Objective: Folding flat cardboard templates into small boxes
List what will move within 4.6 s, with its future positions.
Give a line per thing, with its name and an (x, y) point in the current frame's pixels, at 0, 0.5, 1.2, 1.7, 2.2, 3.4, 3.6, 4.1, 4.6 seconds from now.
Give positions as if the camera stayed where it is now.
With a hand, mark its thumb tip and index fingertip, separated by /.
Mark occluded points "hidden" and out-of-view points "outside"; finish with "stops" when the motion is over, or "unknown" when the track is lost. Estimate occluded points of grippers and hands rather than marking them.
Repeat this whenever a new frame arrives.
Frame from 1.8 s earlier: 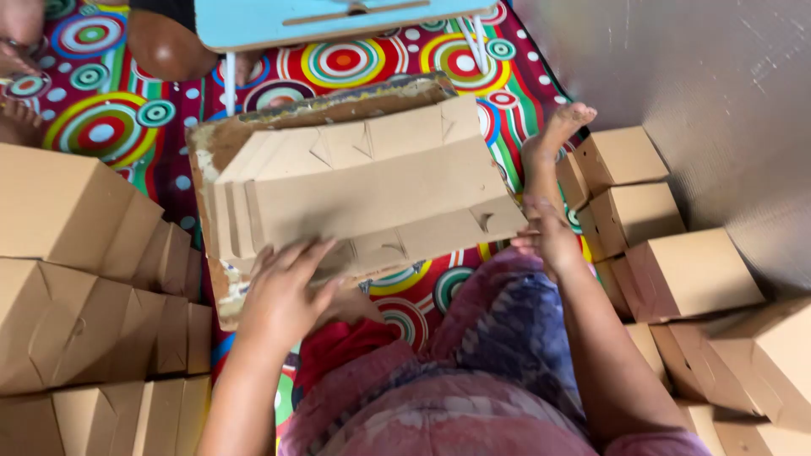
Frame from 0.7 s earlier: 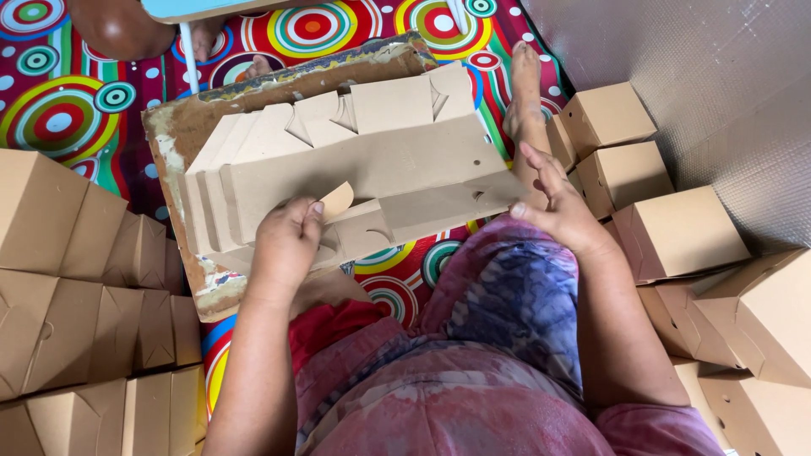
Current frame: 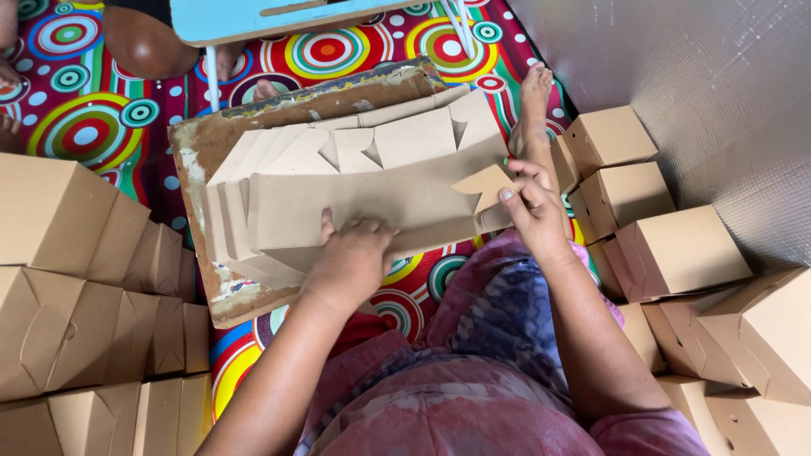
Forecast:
brown cardboard box template: (378, 193) (373, 193) (380, 189) (378, 186) (380, 187) (393, 160) (403, 156) (420, 162) (417, 152)
left hand: (394, 254)/(389, 243) (396, 208)/(394, 204) (400, 212)/(402, 213) (405, 208)/(409, 208) (421, 221)/(430, 213) (411, 214)/(414, 217) (421, 203)/(421, 205) (393, 266)/(340, 232) (407, 242)/(360, 201)
right hand: (504, 190)/(506, 203) (475, 212)/(481, 210) (496, 193)/(494, 189) (482, 200)/(486, 198) (453, 216)/(442, 210) (432, 214)/(437, 218) (431, 216)/(437, 209) (438, 217)/(421, 198) (438, 226)/(420, 207)

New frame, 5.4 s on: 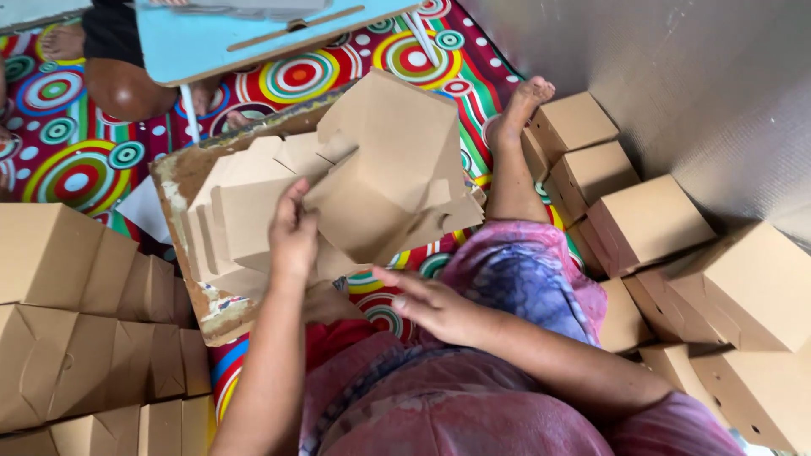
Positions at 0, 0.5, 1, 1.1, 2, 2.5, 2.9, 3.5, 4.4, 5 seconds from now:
brown cardboard box template: (383, 177) (375, 173) (375, 174) (374, 172) (387, 174) (386, 166) (392, 164) (402, 165) (401, 165) (383, 160)
left hand: (312, 211)/(299, 178) (355, 270)/(361, 255) (345, 248)/(333, 250) (352, 249)/(345, 249) (350, 232)/(342, 239) (364, 236)/(365, 216) (376, 234)/(378, 215) (384, 239)/(382, 240) (391, 233)/(394, 232) (360, 225)/(371, 221)
right hand: (397, 299)/(373, 270) (394, 231)/(391, 200) (391, 227)/(397, 222) (389, 227)/(395, 223) (423, 206)/(425, 202) (421, 218)/(415, 211) (428, 210)/(422, 200) (444, 201)/(438, 196) (428, 219)/(428, 209) (409, 210)/(396, 201)

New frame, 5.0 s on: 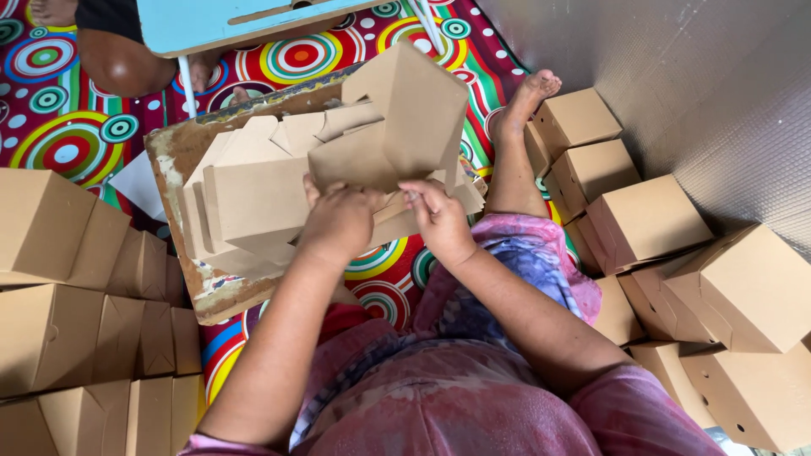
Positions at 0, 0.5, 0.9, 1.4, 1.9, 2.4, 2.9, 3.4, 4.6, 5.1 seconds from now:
brown cardboard box template: (390, 142) (392, 143) (395, 145) (391, 143) (389, 143) (391, 146) (386, 153) (389, 150) (365, 156) (372, 158)
left hand: (363, 208)/(375, 204) (384, 201)/(391, 197) (394, 217)/(384, 214) (379, 206)/(382, 211) (378, 202)/(380, 202) (382, 210)/(382, 212) (392, 228)/(383, 211) (381, 215)/(372, 205) (374, 210)/(365, 186) (379, 209)/(346, 160)
right hand: (414, 194)/(402, 184) (415, 193)/(398, 183) (414, 196)/(401, 187) (402, 195)/(399, 187) (416, 198)/(418, 168) (407, 196)/(399, 188) (407, 214)/(393, 187) (445, 203)/(470, 161) (392, 181)/(377, 172) (396, 187)/(376, 172)

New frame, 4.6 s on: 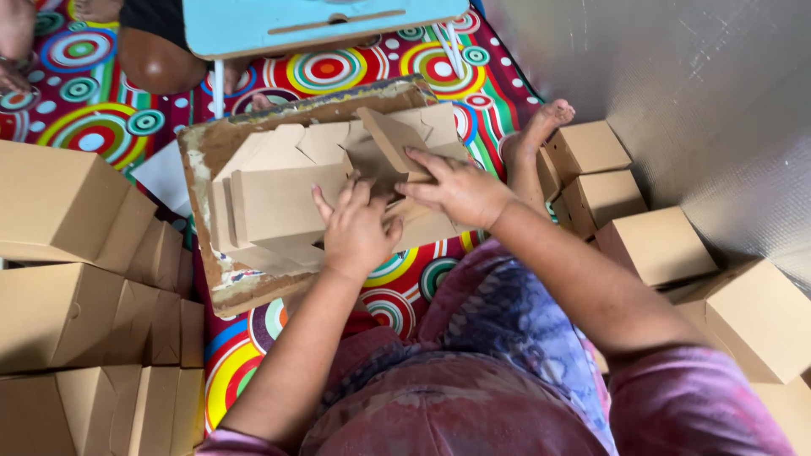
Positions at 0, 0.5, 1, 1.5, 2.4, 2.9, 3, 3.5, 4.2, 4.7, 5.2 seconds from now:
brown cardboard box template: (393, 171) (401, 173) (416, 181) (410, 197) (395, 191) (390, 191) (386, 188) (404, 249) (382, 208) (383, 190) (401, 187)
left hand: (396, 223)/(390, 199) (402, 222)/(376, 173) (391, 202)/(361, 170) (401, 243)/(406, 216) (398, 221)/(379, 199) (399, 224)/(378, 199) (397, 222)/(372, 198) (384, 248)/(381, 195) (313, 176)/(316, 168) (356, 211)/(340, 176) (399, 215)/(388, 175)
right hand: (417, 197)/(404, 187) (422, 203)/(404, 187) (470, 216)/(463, 181) (433, 221)/(434, 161) (441, 196)/(428, 184) (413, 208)/(406, 181) (406, 212)/(401, 172) (392, 250)/(390, 194) (435, 197)/(435, 174) (396, 232)/(415, 172) (410, 233)/(408, 210)

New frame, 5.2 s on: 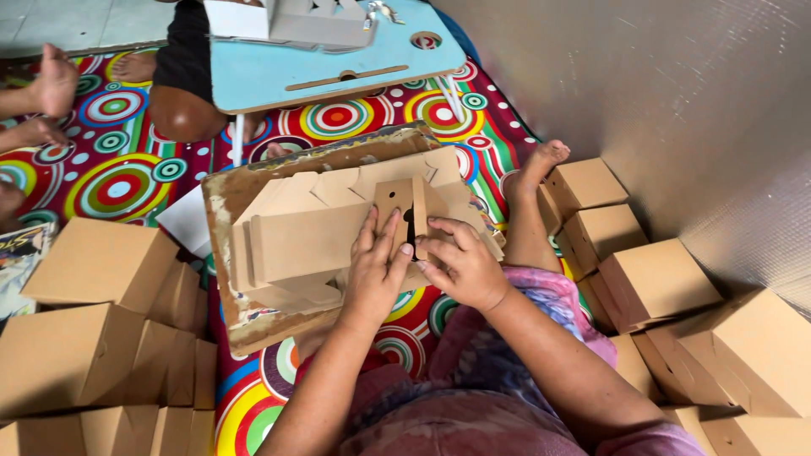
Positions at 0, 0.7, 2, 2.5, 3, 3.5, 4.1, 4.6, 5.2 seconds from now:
brown cardboard box template: (411, 222) (420, 234) (436, 232) (431, 228) (433, 230) (432, 226) (431, 227) (425, 243) (424, 234)
left hand: (409, 248)/(399, 211) (435, 273)/(427, 234) (443, 279)/(438, 240) (428, 238)/(424, 200) (440, 246)/(431, 210) (438, 244)/(432, 211) (429, 232)/(431, 203) (438, 229)/(441, 183) (429, 229)/(422, 180)
right hand: (420, 264)/(417, 243) (445, 213)/(444, 188) (463, 214)/(468, 199) (446, 208)/(455, 193) (447, 212)/(457, 199) (456, 216)/(460, 203) (445, 205)/(452, 194) (441, 203)/(445, 186) (432, 208)/(431, 181)

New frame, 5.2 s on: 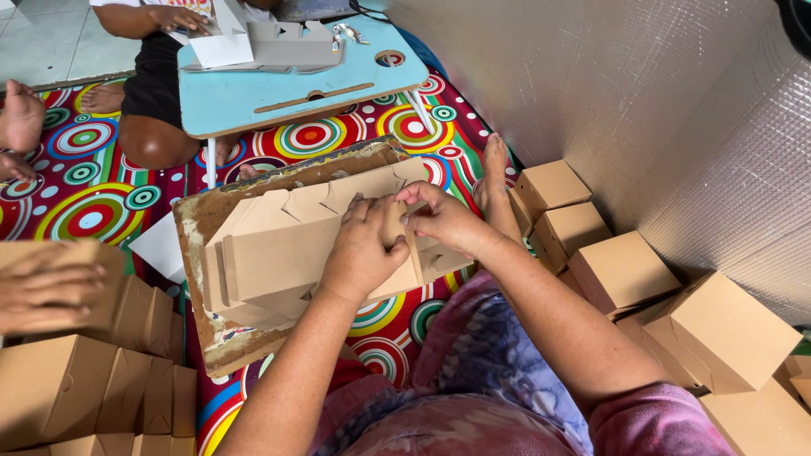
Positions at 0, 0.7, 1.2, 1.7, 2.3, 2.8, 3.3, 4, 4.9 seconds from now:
brown cardboard box template: (398, 247) (392, 249) (373, 247) (385, 267) outside outside outside hidden hidden
brown cardboard box template: (312, 251) (312, 251) (312, 251) (312, 251) (312, 251) (312, 251) (312, 251) (312, 251) (338, 240)
left hand: (400, 242)/(390, 196) (397, 245)/(386, 201) (404, 256)/(369, 205) (359, 339)/(291, 300) outside outside outside (335, 352)/(330, 319) (312, 256)/(315, 256)
right hand: (403, 222)/(400, 196) (404, 224)/(402, 195) (395, 229)/(387, 198) (415, 300)/(413, 251) (407, 299)/(389, 279) (386, 280)/(374, 265) (387, 283)/(377, 272) (459, 255)/(457, 228) (447, 265)/(446, 228)

